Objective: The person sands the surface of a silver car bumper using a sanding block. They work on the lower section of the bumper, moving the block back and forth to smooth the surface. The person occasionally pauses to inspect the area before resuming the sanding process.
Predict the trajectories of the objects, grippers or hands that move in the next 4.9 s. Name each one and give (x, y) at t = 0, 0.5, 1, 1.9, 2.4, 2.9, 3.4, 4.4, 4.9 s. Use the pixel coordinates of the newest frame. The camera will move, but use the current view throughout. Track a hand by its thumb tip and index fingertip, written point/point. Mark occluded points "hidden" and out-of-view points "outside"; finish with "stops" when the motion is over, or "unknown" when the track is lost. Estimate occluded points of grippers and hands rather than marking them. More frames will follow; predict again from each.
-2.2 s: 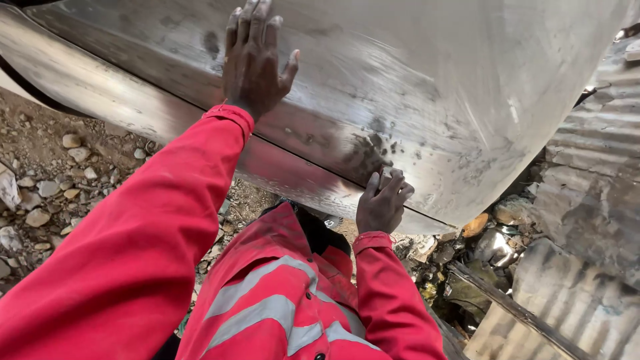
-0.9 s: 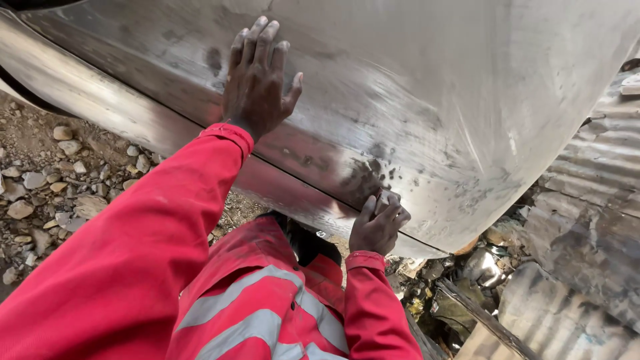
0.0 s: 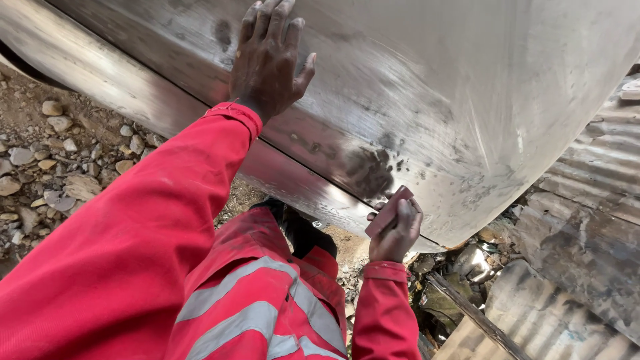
sanding block wrapped in maroon sandpaper: (389, 211) (391, 224) (396, 205) (393, 195) (384, 206) (389, 199) (387, 198) (392, 189) (379, 202)
right hand: (403, 202)/(408, 199) (407, 217)/(404, 208) (385, 195)/(402, 197) (385, 186)/(405, 193) (376, 197)/(395, 206) (382, 189)/(400, 199) (379, 189)/(397, 200) (384, 180)/(403, 189) (371, 193)/(387, 207)

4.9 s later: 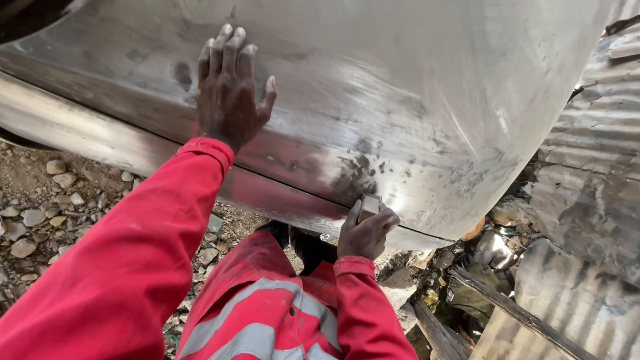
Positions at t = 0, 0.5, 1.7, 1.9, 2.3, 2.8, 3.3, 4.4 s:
sanding block wrapped in maroon sandpaper: (369, 208) (378, 196) (383, 191) (372, 210) (371, 208) (377, 201) (383, 194) (384, 196)
right hand: (359, 201)/(378, 212) (367, 188)/(387, 197) (374, 184)/(393, 190) (362, 204)/(382, 213) (361, 200)/(383, 204) (367, 195)/(389, 202) (374, 186)/(393, 193) (373, 190)/(396, 201)

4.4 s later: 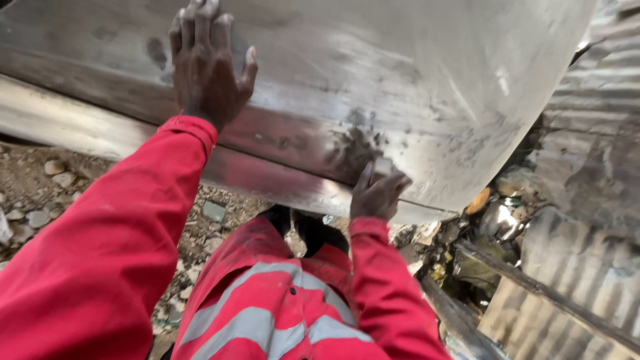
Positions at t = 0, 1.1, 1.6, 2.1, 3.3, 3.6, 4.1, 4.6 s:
sanding block wrapped in maroon sandpaper: (381, 170) (381, 168) (371, 182) (373, 183) (374, 176) (369, 182) (371, 172) (378, 162)
right hand: (370, 164)/(394, 174) (370, 162)/(392, 166) (361, 176)/(380, 183) (363, 176)/(386, 181) (364, 170)/(384, 176) (360, 176)/(383, 176) (360, 167)/(384, 169) (369, 155)/(392, 157)

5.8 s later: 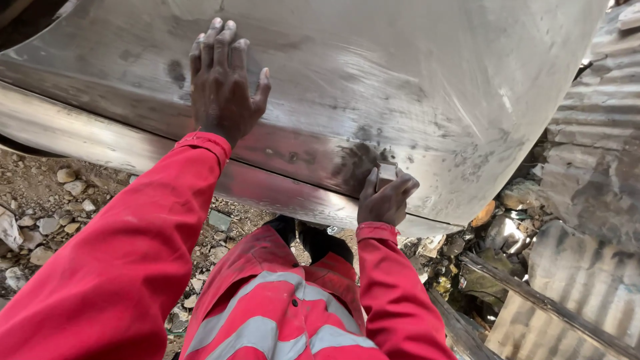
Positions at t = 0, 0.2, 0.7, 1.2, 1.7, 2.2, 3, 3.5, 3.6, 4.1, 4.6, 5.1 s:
sanding block wrapped in maroon sandpaper: (386, 176) (375, 197) (380, 189) (372, 213) (379, 191) (377, 173) (369, 167) (372, 153) (370, 161) (370, 159) (372, 154) (378, 147)
right hand: (376, 169)/(399, 172) (365, 191)/(388, 193) (369, 182)/(390, 186) (363, 205)/(382, 210) (370, 184)/(393, 188) (366, 169)/(389, 169) (359, 164)/(382, 161) (361, 147)/(384, 148) (359, 160)/(381, 158) (359, 154)/(383, 153) (361, 150)/(385, 150) (365, 142)/(389, 142)

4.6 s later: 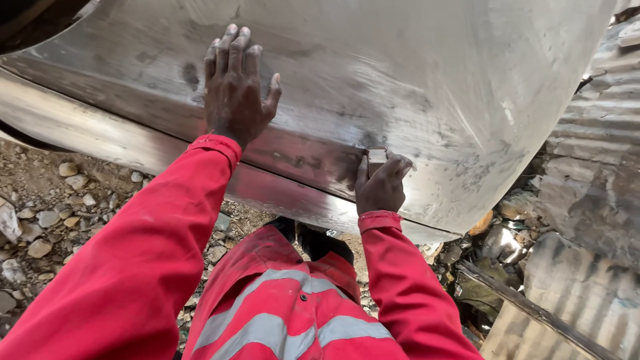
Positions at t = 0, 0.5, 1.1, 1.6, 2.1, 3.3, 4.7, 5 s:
sanding block wrapped in maroon sandpaper: (377, 160) (383, 154) (379, 155) (382, 137) (377, 155) (404, 161) (381, 149) (378, 149)
right hand: (366, 156)/(389, 157) (371, 149)/(394, 150) (367, 152)/(389, 152) (371, 135)/(393, 133) (366, 152)/(388, 152) (392, 154)/(410, 155) (372, 144)/(393, 146) (368, 144)/(387, 146)

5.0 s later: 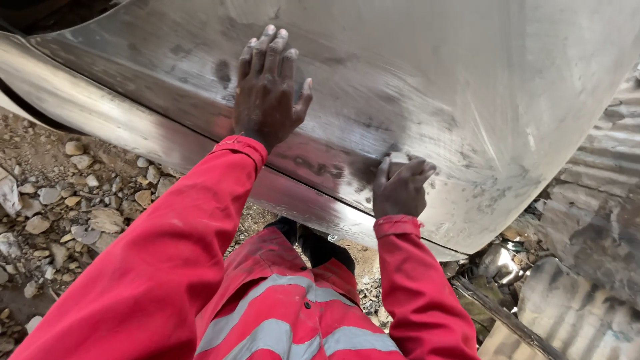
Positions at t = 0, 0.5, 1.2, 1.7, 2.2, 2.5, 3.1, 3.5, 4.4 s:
sanding block wrapped in maroon sandpaper: (398, 163) (411, 159) (398, 169) (399, 167) (408, 164) (400, 167) (408, 167) (402, 169) (413, 164)
right hand: (388, 158)/(408, 161) (402, 153)/(424, 159) (383, 166)/(407, 166) (386, 163)/(411, 167) (398, 158)/(421, 163) (388, 163)/(414, 164) (393, 164)/(417, 167) (390, 166)/(417, 167) (401, 161)/(423, 162)

